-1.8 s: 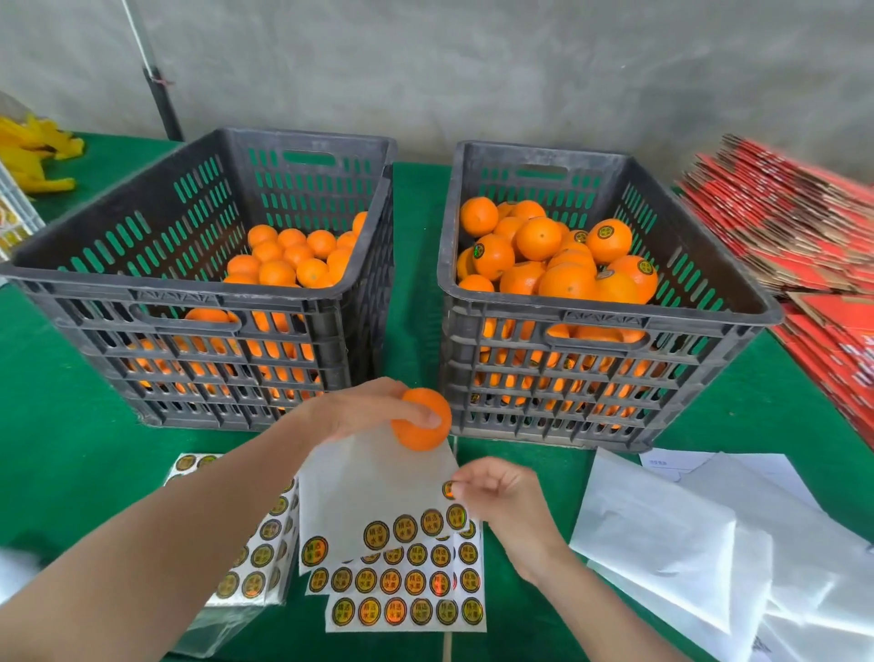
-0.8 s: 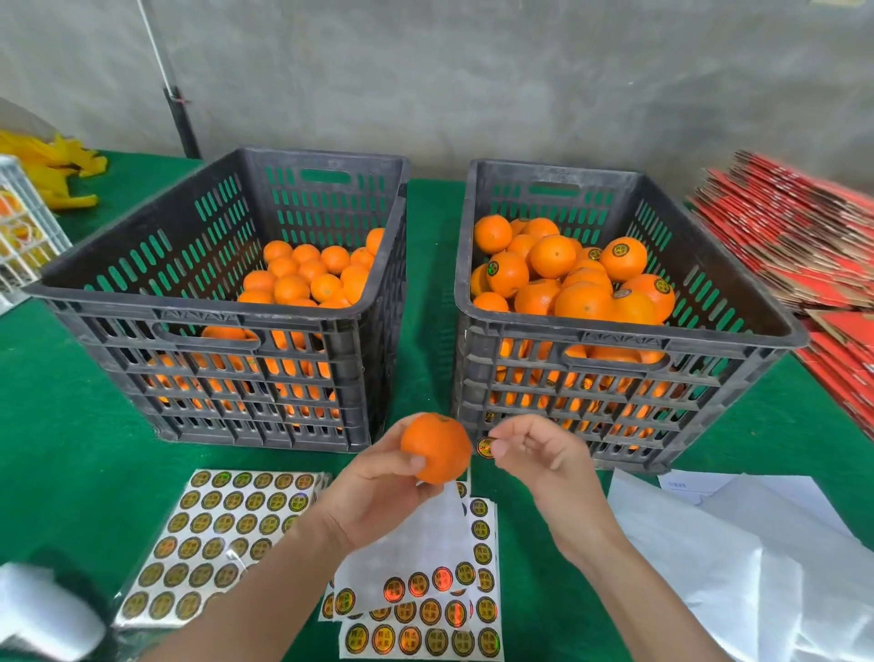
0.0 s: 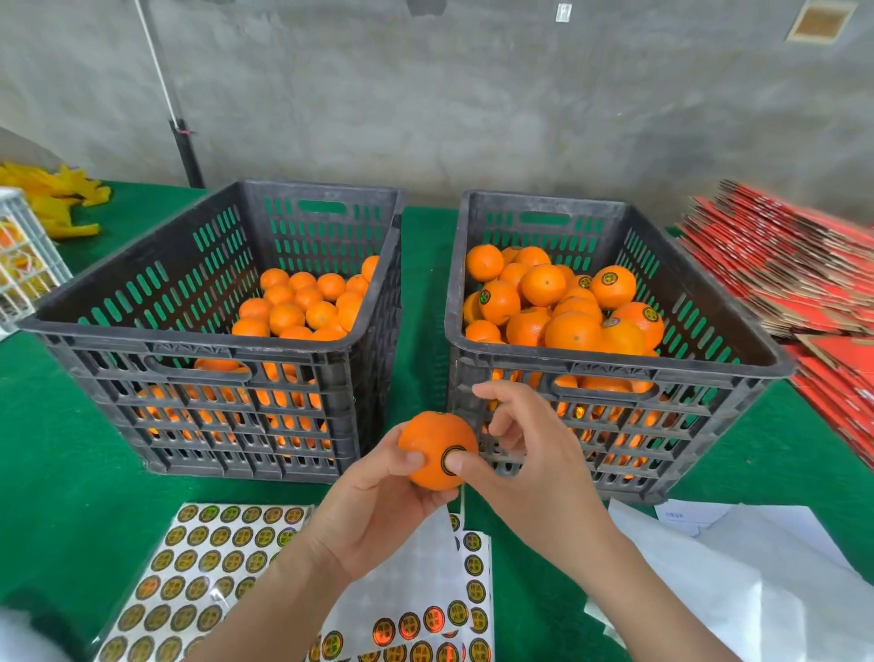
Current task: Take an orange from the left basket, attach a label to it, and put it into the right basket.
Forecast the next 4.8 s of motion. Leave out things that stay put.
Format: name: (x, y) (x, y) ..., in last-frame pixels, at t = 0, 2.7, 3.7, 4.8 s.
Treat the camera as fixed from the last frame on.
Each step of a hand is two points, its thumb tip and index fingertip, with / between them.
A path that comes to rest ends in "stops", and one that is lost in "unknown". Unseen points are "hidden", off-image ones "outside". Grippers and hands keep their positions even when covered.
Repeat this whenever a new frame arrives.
orange: (437, 449) (560, 267) stops
orange: hidden (310, 258) (412, 477) (378, 513)
round gold sticker: (384, 631) (384, 631) (384, 631) (430, 576)
round gold sticker: (332, 644) (332, 644) (332, 644) (376, 586)
nearly empty white sticker sheet: (403, 587) (403, 587) (403, 587) (442, 505)
left hand: (435, 466)/(451, 422) (309, 285)/(326, 249) (439, 517)/(423, 462) (376, 536)/(396, 508)
right hand: (446, 453)/(465, 395) (331, 260)/(319, 229) (443, 454)/(430, 456) (482, 440)/(491, 445)

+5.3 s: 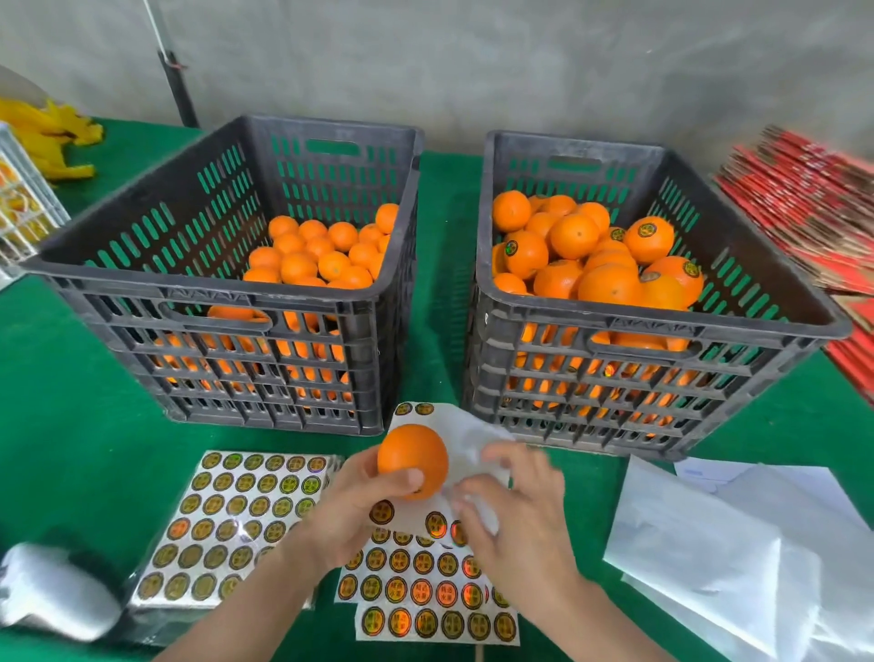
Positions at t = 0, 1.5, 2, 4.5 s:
orange: (412, 460) (407, 455) (434, 428) (647, 238)
round gold sticker: (436, 524) (440, 457) (451, 434) (655, 219)
nearly empty white sticker sheet: (444, 475) (431, 505) stops
left hand: (432, 494)/(433, 460) (425, 512)/(425, 422) (429, 400)/(459, 391) (319, 250)/(352, 218)
right hand: (453, 505)/(454, 491) (440, 449)/(440, 456) (446, 415)/(450, 421) (357, 209)/(328, 190)

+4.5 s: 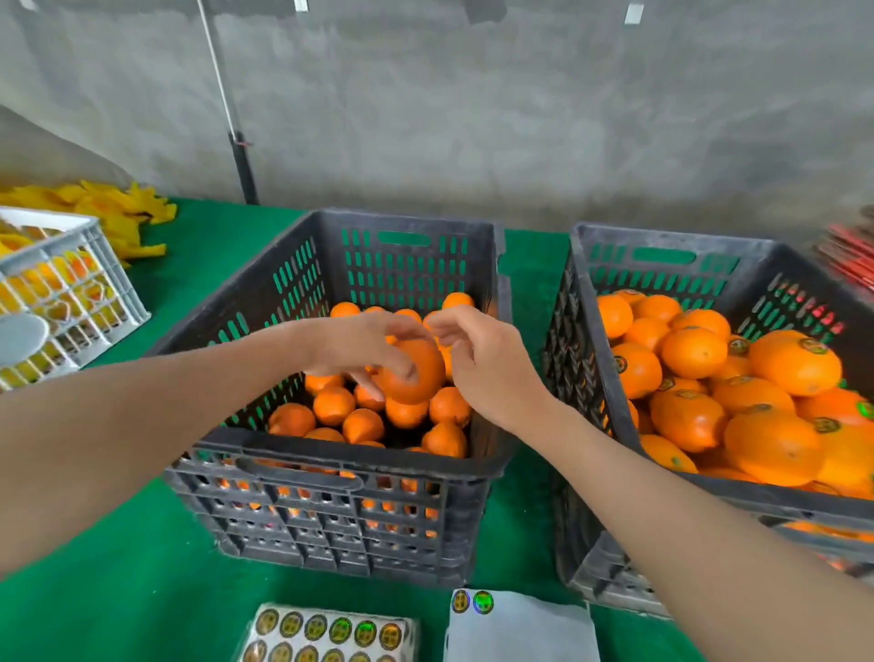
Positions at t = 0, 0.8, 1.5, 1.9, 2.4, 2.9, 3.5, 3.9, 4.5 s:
orange: (410, 369) (584, 643) (457, 653) outside outside outside outside outside (600, 647)
nearly empty white sticker sheet: (522, 633) (522, 633) (508, 642) (523, 653) (532, 659) outside (513, 656) stops
left hand: (411, 383)/(444, 340) outside/(591, 620) (467, 641)/(456, 638) outside (483, 655)/outside outside outside/(573, 602) outside/(590, 594) outside/(588, 571)
right hand: (460, 341)/(426, 318) outside/(597, 591) outside outside outside outside outside outside outside/(648, 558)

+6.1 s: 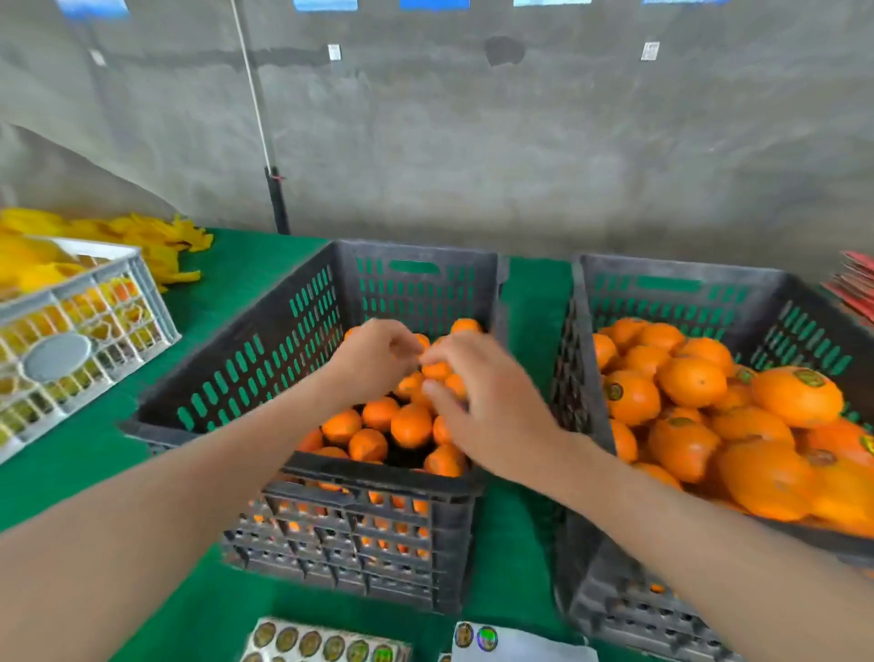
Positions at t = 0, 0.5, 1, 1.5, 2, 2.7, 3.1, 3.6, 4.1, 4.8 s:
orange: hidden hidden (403, 362) (446, 617) (431, 650) (474, 627) (476, 631) (482, 651) (511, 653) (661, 570)
round gold sticker: (486, 637) (486, 637) (486, 637) (486, 637) (486, 637) (511, 643) (516, 658) (534, 659) outside (705, 615)
nearly empty white sticker sheet: (522, 647) (522, 647) (522, 647) (522, 647) (522, 647) outside outside outside stops
right hand: (430, 383)/(428, 365) (422, 388)/(398, 363) (451, 375)/(422, 351) (549, 568)/(520, 570) (501, 633)/(486, 585) (510, 642)/(507, 644) outside (534, 653)/outside (525, 656)/outside (607, 612)/(672, 531)

